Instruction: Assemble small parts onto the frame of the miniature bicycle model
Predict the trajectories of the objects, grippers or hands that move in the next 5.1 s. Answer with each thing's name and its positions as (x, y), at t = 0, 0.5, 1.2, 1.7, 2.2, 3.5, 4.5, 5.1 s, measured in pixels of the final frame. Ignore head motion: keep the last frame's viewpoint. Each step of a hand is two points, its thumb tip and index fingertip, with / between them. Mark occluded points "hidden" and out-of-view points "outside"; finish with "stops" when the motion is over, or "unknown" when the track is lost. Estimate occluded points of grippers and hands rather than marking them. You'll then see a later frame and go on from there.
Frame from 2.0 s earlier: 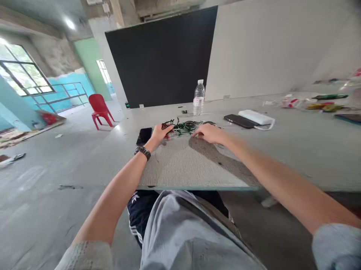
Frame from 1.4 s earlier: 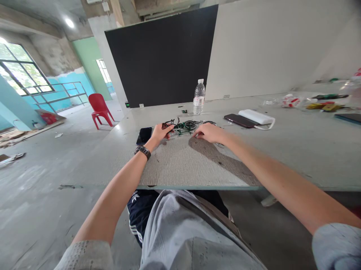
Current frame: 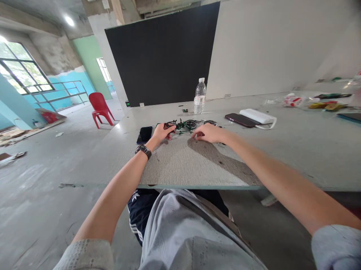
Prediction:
black miniature bicycle frame: (170, 127) (171, 128) (174, 130) (175, 132) stops
left hand: (176, 126)/(175, 129) (177, 127)/(175, 129) (181, 132)/(178, 133) (183, 135)/(179, 138) stops
right hand: (196, 139)/(192, 139) (195, 140)/(191, 140) (189, 142)/(186, 141) stops

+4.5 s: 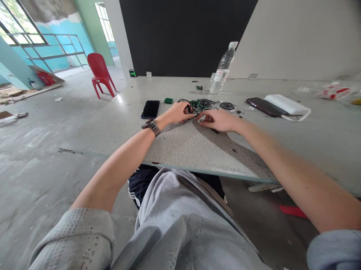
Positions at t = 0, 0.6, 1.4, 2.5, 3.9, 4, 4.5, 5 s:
small thin black rod part: hidden (195, 123) hidden hidden (193, 122) (195, 121) (201, 109) (201, 110)
left hand: (196, 116)/(191, 115) (196, 116)/(190, 116) (201, 113)/(195, 115) (197, 107)/(197, 114) (193, 103)/(190, 107) (192, 103)/(190, 107) (196, 111)/(196, 113) (197, 109)/(197, 115)
right hand: (199, 124)/(197, 121) (199, 125)/(202, 123) (198, 113)/(200, 113) (203, 109)/(206, 111) (196, 121)/(202, 125) (199, 118)/(203, 121) (205, 106)/(204, 106) (206, 106)/(204, 105)

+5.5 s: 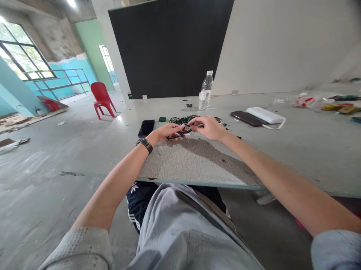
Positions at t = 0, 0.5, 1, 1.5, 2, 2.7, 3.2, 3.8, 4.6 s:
left hand: (186, 125)/(188, 133) (187, 128)/(187, 134) (188, 132)/(190, 126) (189, 134)/(190, 134) (189, 133)/(191, 131) (189, 135)/(189, 135) (189, 136)/(190, 135) (190, 137)/(188, 139) (190, 136)/(190, 136)
right hand: (189, 127)/(188, 126) (188, 126)/(188, 126) (187, 126)/(185, 127) (186, 127)/(186, 125) (187, 127)/(185, 127) (185, 131)/(184, 130) (186, 131)/(184, 130) (184, 134)/(183, 132) (185, 128)/(185, 127)

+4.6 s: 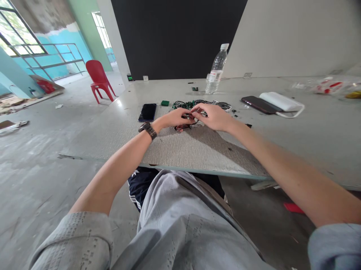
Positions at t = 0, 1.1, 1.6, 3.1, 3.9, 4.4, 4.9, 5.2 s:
black miniature bicycle frame: (186, 121) (181, 116) (174, 103) (173, 104) (174, 104) (178, 110) (180, 114) (180, 114)
left hand: (196, 122)/(196, 122) (193, 113)/(188, 114) (180, 93)/(179, 95) (180, 96)/(177, 98) (180, 98)/(178, 99) (188, 104)/(187, 105) (190, 110)/(189, 109) (190, 111)/(189, 109)
right hand: (192, 113)/(191, 112) (206, 116)/(202, 118) (204, 115)/(200, 118) (200, 113)/(193, 114) (201, 112)/(194, 113) (205, 112)/(200, 114) (242, 104)/(236, 105) (230, 111)/(225, 113)

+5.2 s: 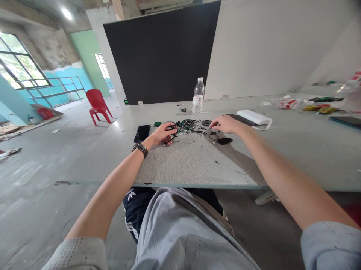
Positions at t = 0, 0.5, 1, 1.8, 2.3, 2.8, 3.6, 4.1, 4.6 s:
left hand: (178, 130)/(178, 129) (176, 129)/(178, 127) (177, 128)/(179, 129) (169, 118)/(178, 128) (169, 118)/(178, 130) (171, 119)/(179, 130) (173, 121)/(179, 129) (177, 126)/(179, 133) (182, 136)/(180, 137)
right hand: (212, 128)/(209, 130) (197, 134)/(192, 136) (188, 129)/(184, 128) (163, 160)/(163, 155) (168, 139)/(165, 139) (183, 124)/(181, 126) (179, 130)/(179, 128) (179, 129)/(178, 130) (178, 130)/(174, 131)

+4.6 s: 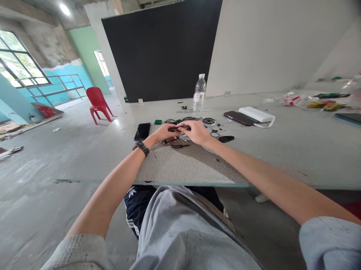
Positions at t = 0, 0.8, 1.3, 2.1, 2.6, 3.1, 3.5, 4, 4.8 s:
left hand: (183, 134)/(181, 135) (183, 134)/(181, 129) (181, 131)/(178, 125) stops
right hand: (179, 128)/(175, 128) (179, 128)/(176, 129) (212, 109)/(212, 111) (215, 126)/(217, 126) (217, 126)/(215, 127) stops

